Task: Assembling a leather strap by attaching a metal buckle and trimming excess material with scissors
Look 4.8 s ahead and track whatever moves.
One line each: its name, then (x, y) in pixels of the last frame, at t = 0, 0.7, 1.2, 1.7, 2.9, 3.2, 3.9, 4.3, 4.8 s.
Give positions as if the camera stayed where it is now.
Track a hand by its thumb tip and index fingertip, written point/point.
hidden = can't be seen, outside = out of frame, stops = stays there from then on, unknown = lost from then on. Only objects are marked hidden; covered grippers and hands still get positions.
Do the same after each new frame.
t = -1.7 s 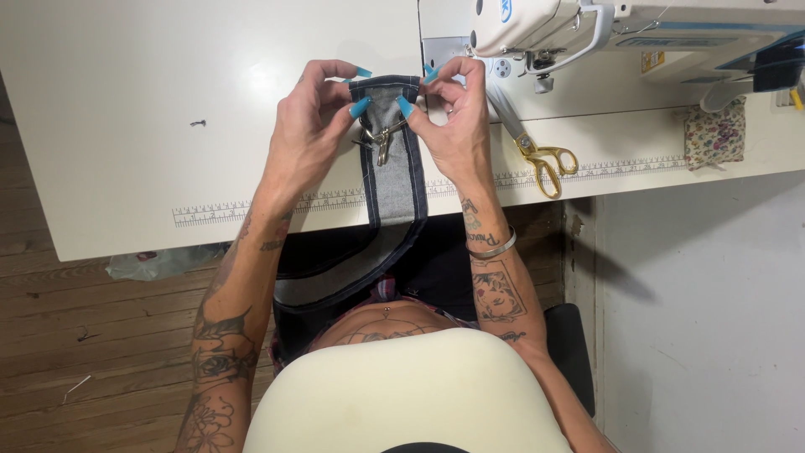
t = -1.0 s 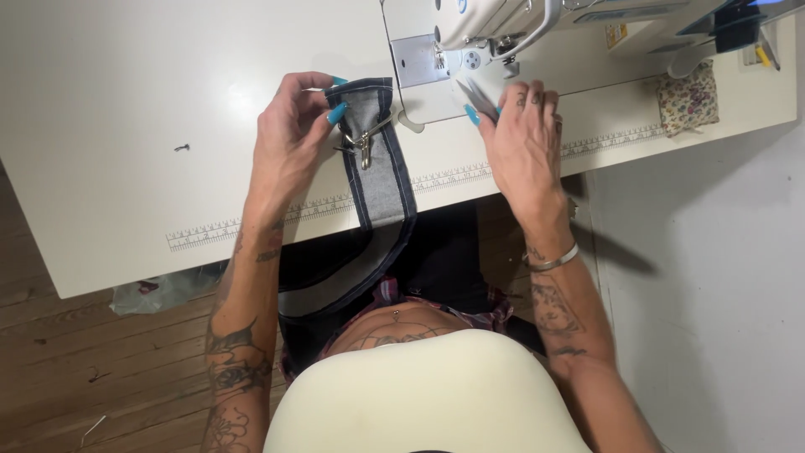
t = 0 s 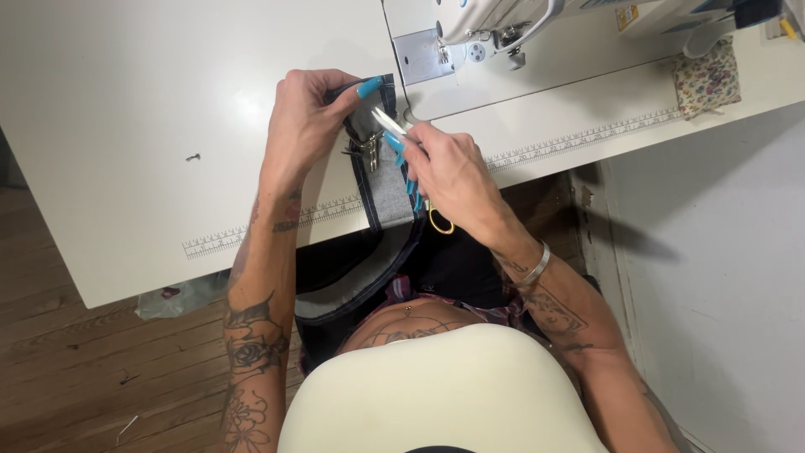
gold-handled scissors: (415, 161) (419, 150) (419, 142) (420, 139) (437, 134) (440, 141) (427, 136) stops
left hand: (374, 82)/(377, 95) (367, 80)/(374, 87) (362, 90)/(367, 72) (354, 91)/(367, 75) (303, 92)/(323, 83) (310, 80)/(331, 76) (376, 91)/(377, 95) (377, 87)/(375, 96) (386, 92)/(376, 84)
right hand: (403, 145)/(404, 161) (402, 138)/(410, 142) (417, 126)/(421, 110) (416, 118)/(427, 113) (424, 128)/(434, 133) (421, 136)/(438, 142) (405, 135)/(420, 134) (404, 133)/(410, 115) (404, 132)/(423, 117)

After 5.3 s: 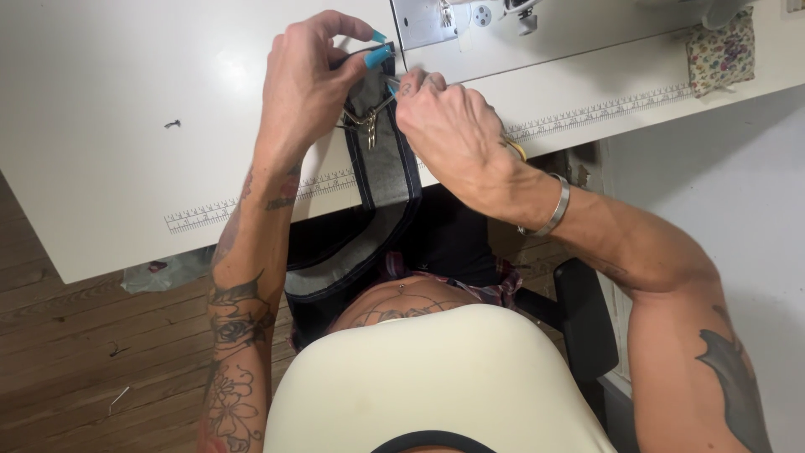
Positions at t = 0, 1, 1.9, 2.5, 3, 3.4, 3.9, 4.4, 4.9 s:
gold-handled scissors: (434, 103) (430, 92) (427, 90) (429, 98) (458, 102) (429, 127) (402, 117) (394, 117) (390, 116)
left hand: (386, 53)/(373, 41) (368, 40)/(363, 43) (367, 44)/(367, 44) (373, 50)/(369, 46) (368, 51)/(367, 42) (348, 61)/(350, 53) (326, 58)/(336, 58) stops
right hand: (425, 89)/(427, 65) (408, 90)/(425, 75) (400, 96)/(419, 61) (419, 86)/(425, 77) (446, 101)/(449, 100) (411, 125)/(427, 106) (378, 116)/(399, 118) (379, 111)/(400, 128) (368, 115)/(388, 119)

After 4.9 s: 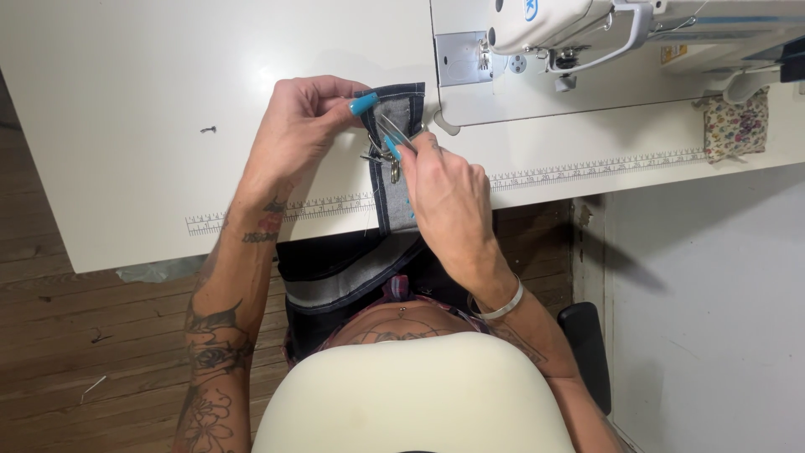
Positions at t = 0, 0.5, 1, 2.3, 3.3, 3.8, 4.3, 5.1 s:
gold-handled scissors: (419, 155) (419, 156) (419, 155) (418, 157) (429, 154) (425, 156) (421, 154) (431, 144)
right hand: (399, 152)/(417, 158) (397, 152)/(412, 158) (401, 148)/(415, 158) (423, 146)/(419, 154) (410, 151)/(428, 141) (404, 153)/(431, 130) (397, 152)/(427, 127) (413, 138)/(427, 123)

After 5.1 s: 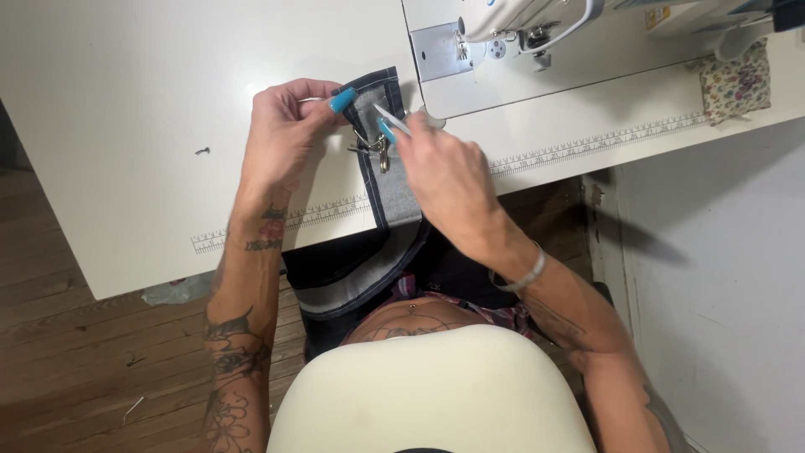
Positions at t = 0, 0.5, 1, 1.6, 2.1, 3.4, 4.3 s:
gold-handled scissors: (416, 138) (502, 113) stops
dark-edged denim strap: (400, 206) (403, 209) (408, 210) (403, 209) (394, 215) (407, 224) (409, 217)
metal buckle clasp: (381, 148) (383, 149) (387, 152) (383, 150) (368, 160) (381, 170) (376, 174)
left hand: (345, 99)/(348, 94) (370, 98)/(358, 83) (374, 97)/(367, 88) (370, 99)/(364, 90) (366, 103)/(362, 102) (382, 140)/(380, 117) (372, 123)/(373, 112)
right hand: (396, 134)/(410, 118) (484, 110)/(464, 93) (404, 177)/(415, 154) (403, 150)/(390, 141) (386, 148)/(377, 154) (408, 133)/(420, 134) (401, 144)/(403, 132)

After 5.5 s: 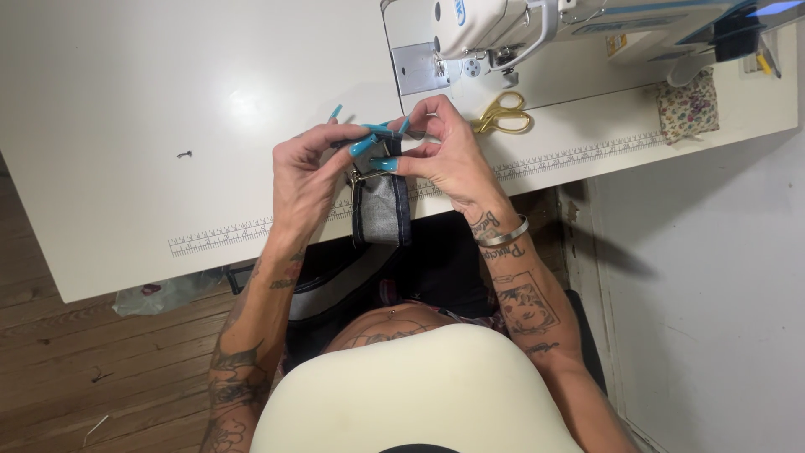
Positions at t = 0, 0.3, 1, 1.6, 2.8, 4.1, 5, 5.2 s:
dark-edged denim strap: (381, 232) (385, 231) (390, 222) (388, 215) (365, 221) (374, 224) (373, 241) (369, 231)
metal buckle clasp: (358, 177) (362, 177) (365, 176) (383, 162) (384, 172) (354, 144) (339, 157) (321, 180)
left hand: (366, 141)/(369, 127) (367, 149)/(369, 137) (364, 152)/(367, 135) (384, 172)/(380, 149) (362, 184)/(354, 157) (343, 136)/(337, 120) (333, 128)/(330, 119) (328, 127)/(325, 119)
right hand: (385, 168)/(413, 120) (390, 160)/(414, 122) (391, 156)/(416, 130) (395, 156)/(419, 123) (369, 212)/(371, 133) (377, 162)/(404, 149) (314, 200)/(313, 196) (341, 175)/(324, 159)

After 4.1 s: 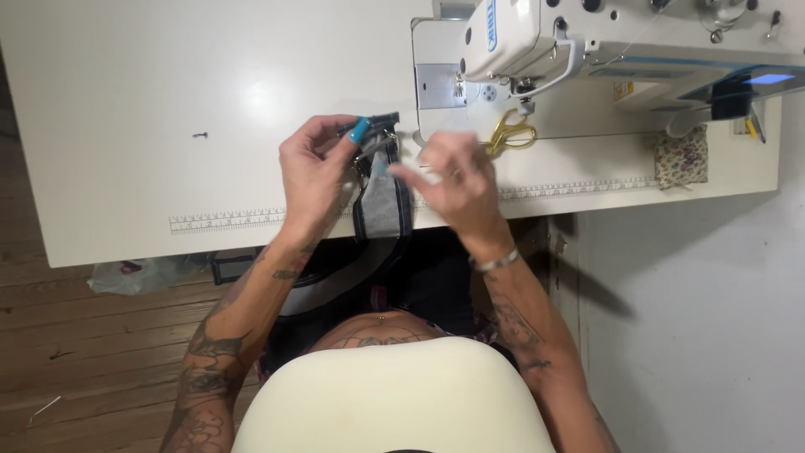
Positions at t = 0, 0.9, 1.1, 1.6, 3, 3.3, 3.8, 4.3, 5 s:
dark-edged denim strap: (382, 225) (378, 242) (376, 232) (374, 238) (377, 231) (385, 229) stops
metal buckle clasp: (375, 146) (357, 156) (338, 175) hidden (345, 165) (353, 165) (360, 165) (364, 163) (367, 161)
left hand: (366, 137)/(362, 120) (356, 127)/(354, 119) (351, 126)/(350, 118) (343, 124)/(349, 122) (299, 120)/(276, 103) (345, 189)/(323, 167) (345, 174)/(335, 161) (361, 182)/(343, 174) (350, 159)/(335, 172)
right hand: (392, 166)/(421, 158) (327, 195)/(326, 190) (357, 173)/(345, 155) (334, 197)/(316, 188) (350, 170)/(365, 146) (360, 164)/(372, 149) (369, 163)/(379, 154) (373, 160)/(382, 151) (377, 159)/(384, 162)

